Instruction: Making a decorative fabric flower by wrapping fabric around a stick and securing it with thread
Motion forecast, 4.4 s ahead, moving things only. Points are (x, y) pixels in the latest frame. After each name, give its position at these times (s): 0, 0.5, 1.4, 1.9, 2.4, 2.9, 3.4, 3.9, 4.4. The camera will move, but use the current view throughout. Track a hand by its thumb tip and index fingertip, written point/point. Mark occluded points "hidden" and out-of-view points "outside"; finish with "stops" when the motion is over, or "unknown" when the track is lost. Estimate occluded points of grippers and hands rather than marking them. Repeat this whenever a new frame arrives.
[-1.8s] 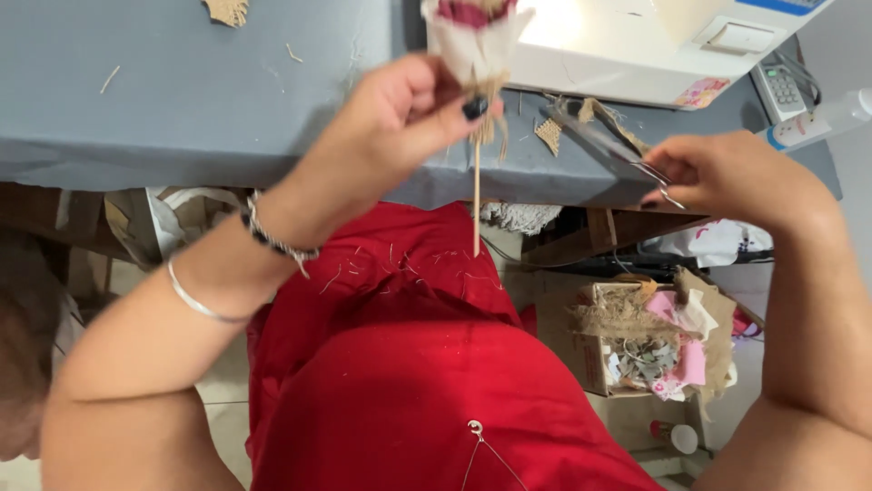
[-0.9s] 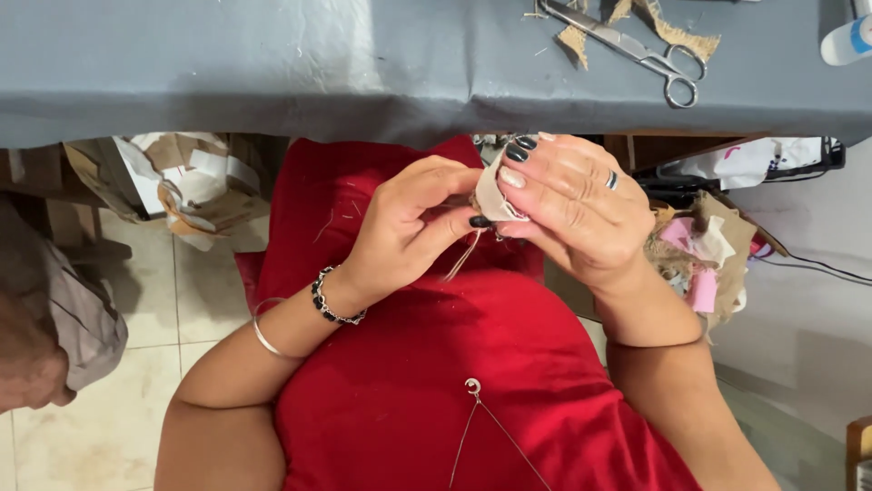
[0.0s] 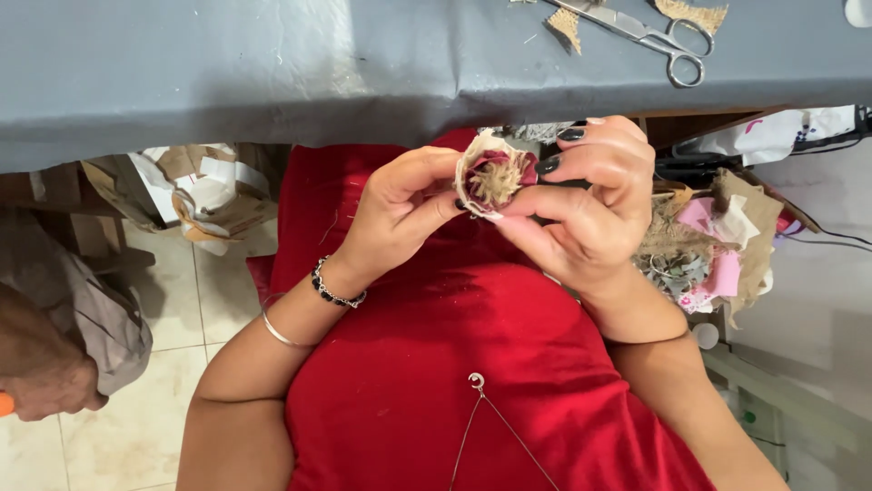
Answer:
cream and burgundy fabric flower on a wooden stick: (495, 177) (483, 154) (489, 155) (494, 145) (501, 142) (487, 135) (501, 135) (500, 131) (417, 42)
left hand: (468, 197)/(480, 171) (460, 186)/(469, 166) (465, 190)/(489, 175) (465, 179)/(487, 178) (471, 185)/(472, 161) (461, 180)/(469, 162) (467, 174)/(479, 162) (465, 177)/(477, 167) (402, 129)/(434, 123)
right hand: (491, 212)/(513, 202) (499, 234)/(527, 206) (494, 212)/(541, 176) (504, 176)/(508, 179) (502, 191)/(490, 187) (566, 163)/(557, 176) (509, 174)/(546, 153) (513, 168)/(545, 155) (449, 206)/(485, 93)

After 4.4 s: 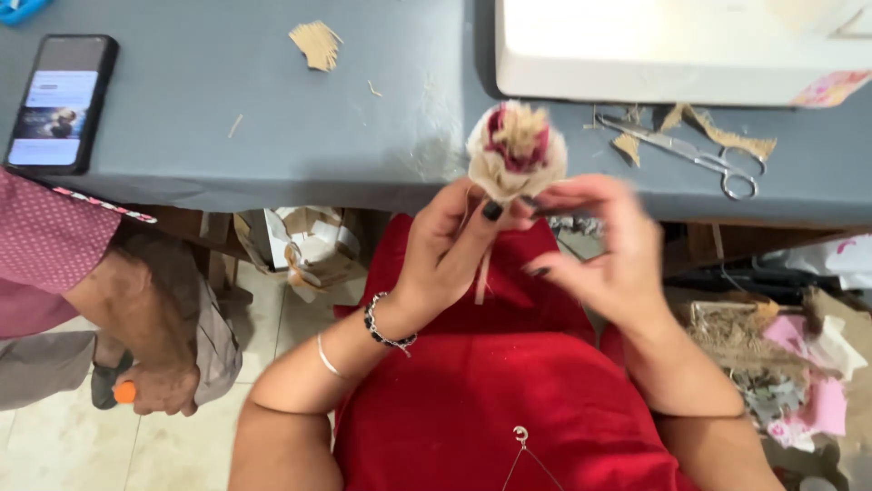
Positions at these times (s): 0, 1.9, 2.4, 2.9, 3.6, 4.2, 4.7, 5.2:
cream and burgundy fabric flower on a wooden stick: (515, 150) hidden (763, 123) (719, 186) (736, 196) (623, 148) (564, 190) (549, 186)
left hand: (497, 203)/(519, 203) outside unknown
right hand: (523, 266)/(559, 187) (776, 237)/(748, 248) (665, 172)/(651, 173) (660, 214)/(649, 211) (637, 251)/(628, 251) (546, 263)/(543, 271) (533, 266)/(530, 265) (570, 220)/(589, 210)

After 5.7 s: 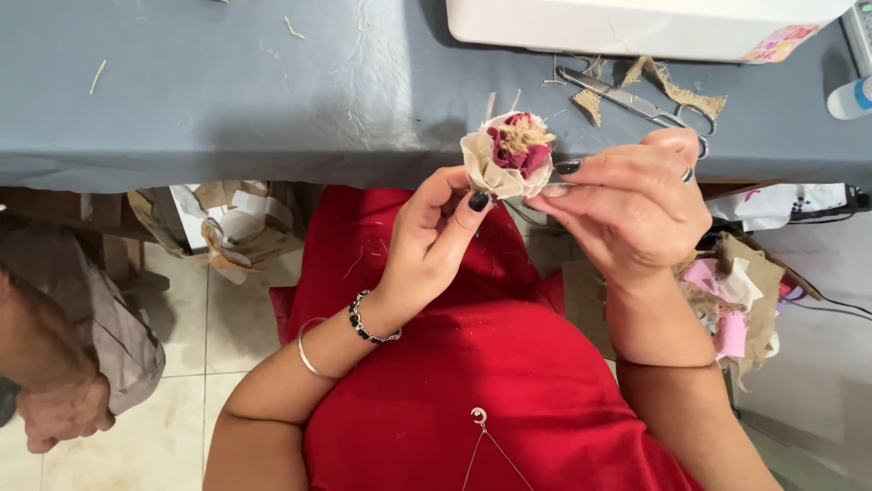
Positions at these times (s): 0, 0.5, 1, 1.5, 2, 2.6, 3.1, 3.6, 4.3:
cream and burgundy fabric flower on a wooden stick: (508, 155) (507, 158) (516, 160) (520, 155) (521, 160) (523, 170) (530, 168) (529, 175) (535, 181)
left hand: (481, 197)/(493, 177) (480, 197)/(487, 183) (489, 200)/(497, 190) (495, 200)/(498, 185) (498, 202)/(501, 191) (499, 203)/(507, 199) (512, 216)/(521, 197) (502, 209)/(507, 224) (510, 218)/(509, 207)
right hand: (527, 194)/(557, 196) (545, 197)/(546, 204) (538, 200)/(557, 187) (536, 181)/(554, 187) (521, 193)/(543, 195) (546, 204)/(563, 189) (547, 197)/(574, 183) (558, 216)/(561, 208) (558, 219)/(598, 199)

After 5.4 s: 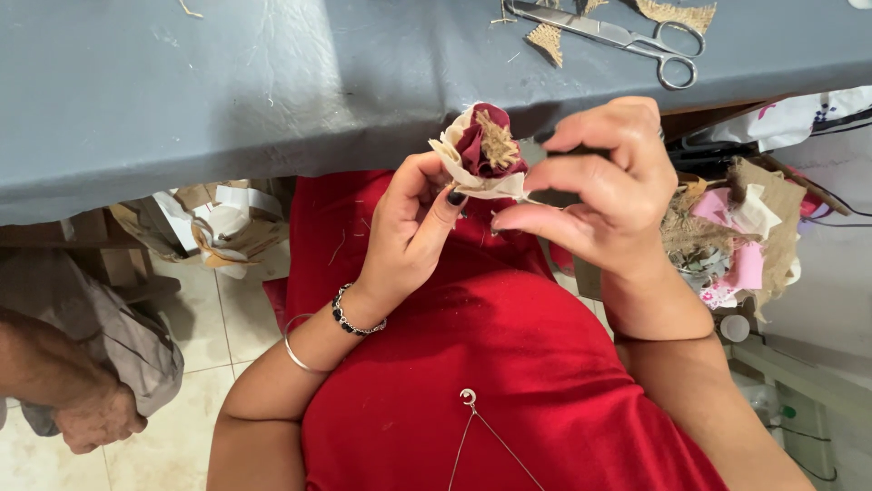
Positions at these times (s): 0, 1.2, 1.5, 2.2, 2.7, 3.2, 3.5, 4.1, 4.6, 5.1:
cream and burgundy fabric flower on a wooden stick: (481, 153) (492, 147) (490, 147) (492, 153) (484, 145) (492, 149) (496, 157) (490, 153) (478, 247) (469, 291)
left hand: (457, 191)/(461, 174) (458, 186)/(459, 169) (462, 189)/(463, 167) (465, 192)/(471, 172) (468, 191)/(477, 177) (470, 195)/(483, 186) (475, 200)/(483, 193) (473, 203)/(483, 202) (459, 241)/(473, 215) (446, 256)/(466, 249)
right hand: (493, 219)/(529, 176) (493, 186)/(522, 174) (496, 188)/(499, 189) (498, 196)/(502, 196) (552, 193)/(578, 195) (518, 180)/(528, 171) (521, 184)/(519, 176) (526, 178)/(554, 158) (527, 250)/(548, 225) (504, 278)/(497, 245)

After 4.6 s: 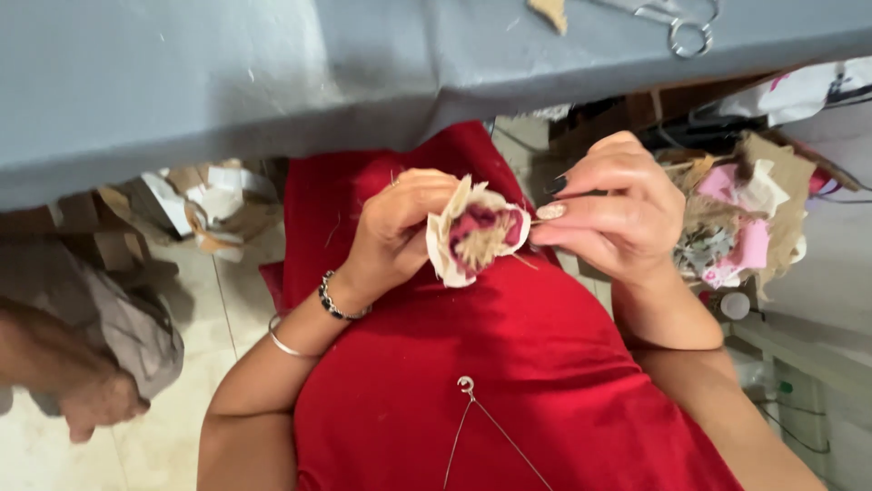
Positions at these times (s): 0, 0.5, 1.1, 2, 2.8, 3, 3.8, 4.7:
cream and burgundy fabric flower on a wooden stick: (476, 232) (466, 276) (464, 264) (467, 270) (471, 273) (471, 274) (476, 274) (483, 281)
left hand: (456, 225)/(470, 197) (443, 240)/(463, 232) (443, 238)/(462, 230) (452, 246)/(470, 239) (464, 258)/(485, 249) (463, 259)/(482, 248) (467, 256)/(481, 256) (475, 268)/(489, 262)
right hand: (527, 235)/(551, 208) (503, 263)/(496, 229) (484, 229)/(482, 222) (476, 248)/(476, 241) (496, 253)/(487, 248) (485, 252)/(481, 246) (490, 251)/(490, 247) (505, 259)/(511, 258)

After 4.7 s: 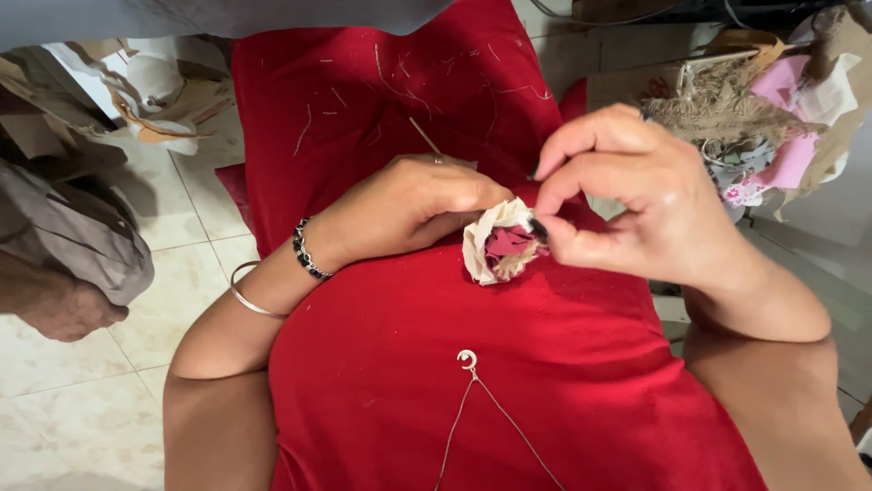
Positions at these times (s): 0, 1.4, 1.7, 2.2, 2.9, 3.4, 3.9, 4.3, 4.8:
cream and burgundy fabric flower on a wooden stick: (501, 240) (517, 228) (513, 237) (503, 156) (481, 111) (457, 127) (479, 158) (468, 130) (475, 147)
left hand: (490, 219)/(510, 211) (490, 213)/(522, 201) (488, 217)/(502, 214) (495, 173)/(513, 126) (491, 159)/(479, 116) (476, 156)/(470, 126) (491, 181)/(475, 170) (484, 156)/(475, 129) (492, 175)/(489, 142)
right hand: (535, 215)/(544, 217) (535, 191)/(510, 184) (504, 209)/(493, 202) (539, 218)/(538, 92) (460, 139)/(490, 141) (553, 185)/(583, 161) (556, 153)/(531, 158) (521, 180)/(536, 149) (530, 151)/(528, 137)

